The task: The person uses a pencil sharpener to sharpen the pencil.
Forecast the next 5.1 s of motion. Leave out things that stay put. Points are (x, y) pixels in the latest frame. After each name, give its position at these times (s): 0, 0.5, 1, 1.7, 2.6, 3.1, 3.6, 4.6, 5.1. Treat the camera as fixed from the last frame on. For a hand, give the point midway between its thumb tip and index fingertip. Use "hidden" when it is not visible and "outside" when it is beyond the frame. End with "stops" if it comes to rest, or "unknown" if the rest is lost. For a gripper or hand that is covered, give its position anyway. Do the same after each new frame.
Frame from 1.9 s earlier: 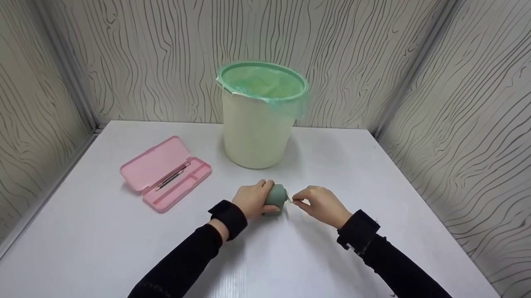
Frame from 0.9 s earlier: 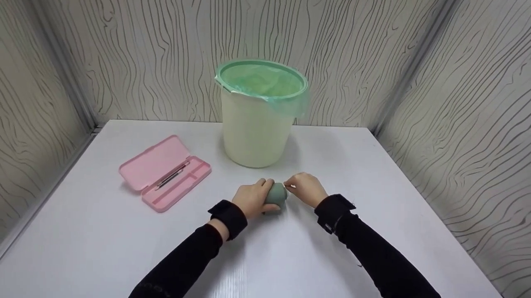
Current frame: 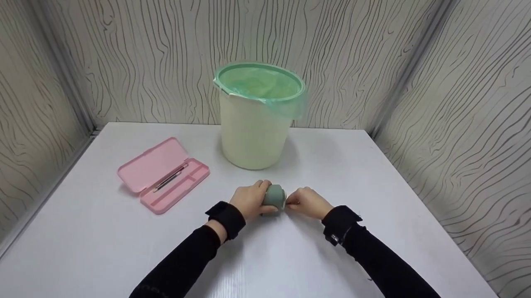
green hand-crank pencil sharpener: (273, 199) (273, 199) (271, 199) (268, 200) (284, 201) stops
blue pencil: hidden hidden (251, 196) (248, 195) (267, 196) (267, 196) (266, 196) (263, 196) (262, 196)
clear plastic shavings drawer: hidden hidden hidden (262, 210) (277, 211) stops
left hand: (279, 205) (277, 205) (266, 206) (254, 205) (270, 205) (269, 204) (268, 204) (263, 205) (262, 205)
right hand: (293, 214) (289, 210) (278, 201) (269, 207) (285, 209) stops

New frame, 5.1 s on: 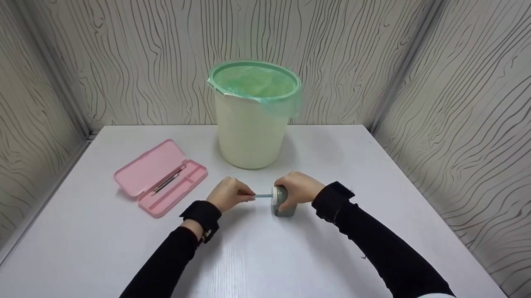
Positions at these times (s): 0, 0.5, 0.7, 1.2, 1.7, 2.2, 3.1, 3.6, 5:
blue pencil: (261, 195) (248, 198) (246, 196) (248, 185) (250, 176) (256, 169) (265, 168) (259, 174) (247, 187)
left hand: (261, 204) (244, 207) (241, 207) (244, 200) (247, 192) (256, 187) (265, 189) (258, 188) (254, 194)
right hand: (286, 209) (286, 208) (285, 208) (284, 206) (283, 203) (277, 187) (267, 181) (264, 184) (260, 196)

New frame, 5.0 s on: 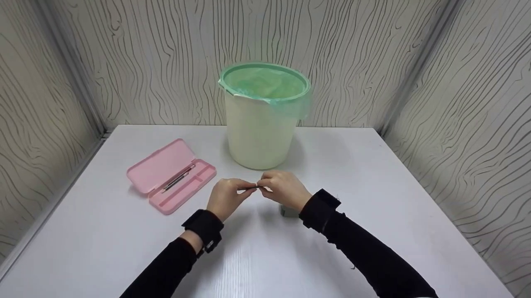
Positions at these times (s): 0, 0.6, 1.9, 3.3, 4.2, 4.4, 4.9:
blue pencil: (255, 187) (251, 183) (194, 179) (178, 185) stops
left hand: (262, 194) (250, 193) (166, 200) (173, 208) stops
right hand: (267, 196) (264, 189) (215, 178) (195, 181) (197, 179) (198, 178) (203, 178)

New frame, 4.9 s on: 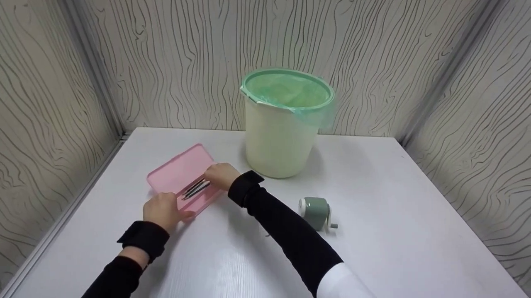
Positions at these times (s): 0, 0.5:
right hand: (220, 185) (235, 196)

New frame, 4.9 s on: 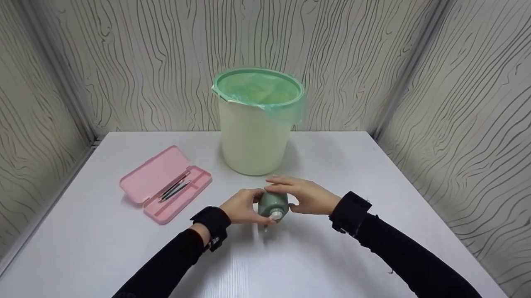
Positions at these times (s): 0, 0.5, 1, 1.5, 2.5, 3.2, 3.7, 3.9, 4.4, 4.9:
right hand: (285, 204) (282, 211) (283, 211) (278, 213) (280, 220) stops

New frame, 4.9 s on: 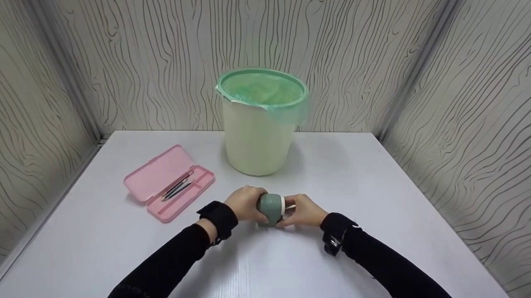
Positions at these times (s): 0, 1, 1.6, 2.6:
clear plastic shavings drawer: (283, 216) (294, 213) (307, 185) (310, 87)
right hand: (282, 224) (305, 222) (319, 193) (323, 97)

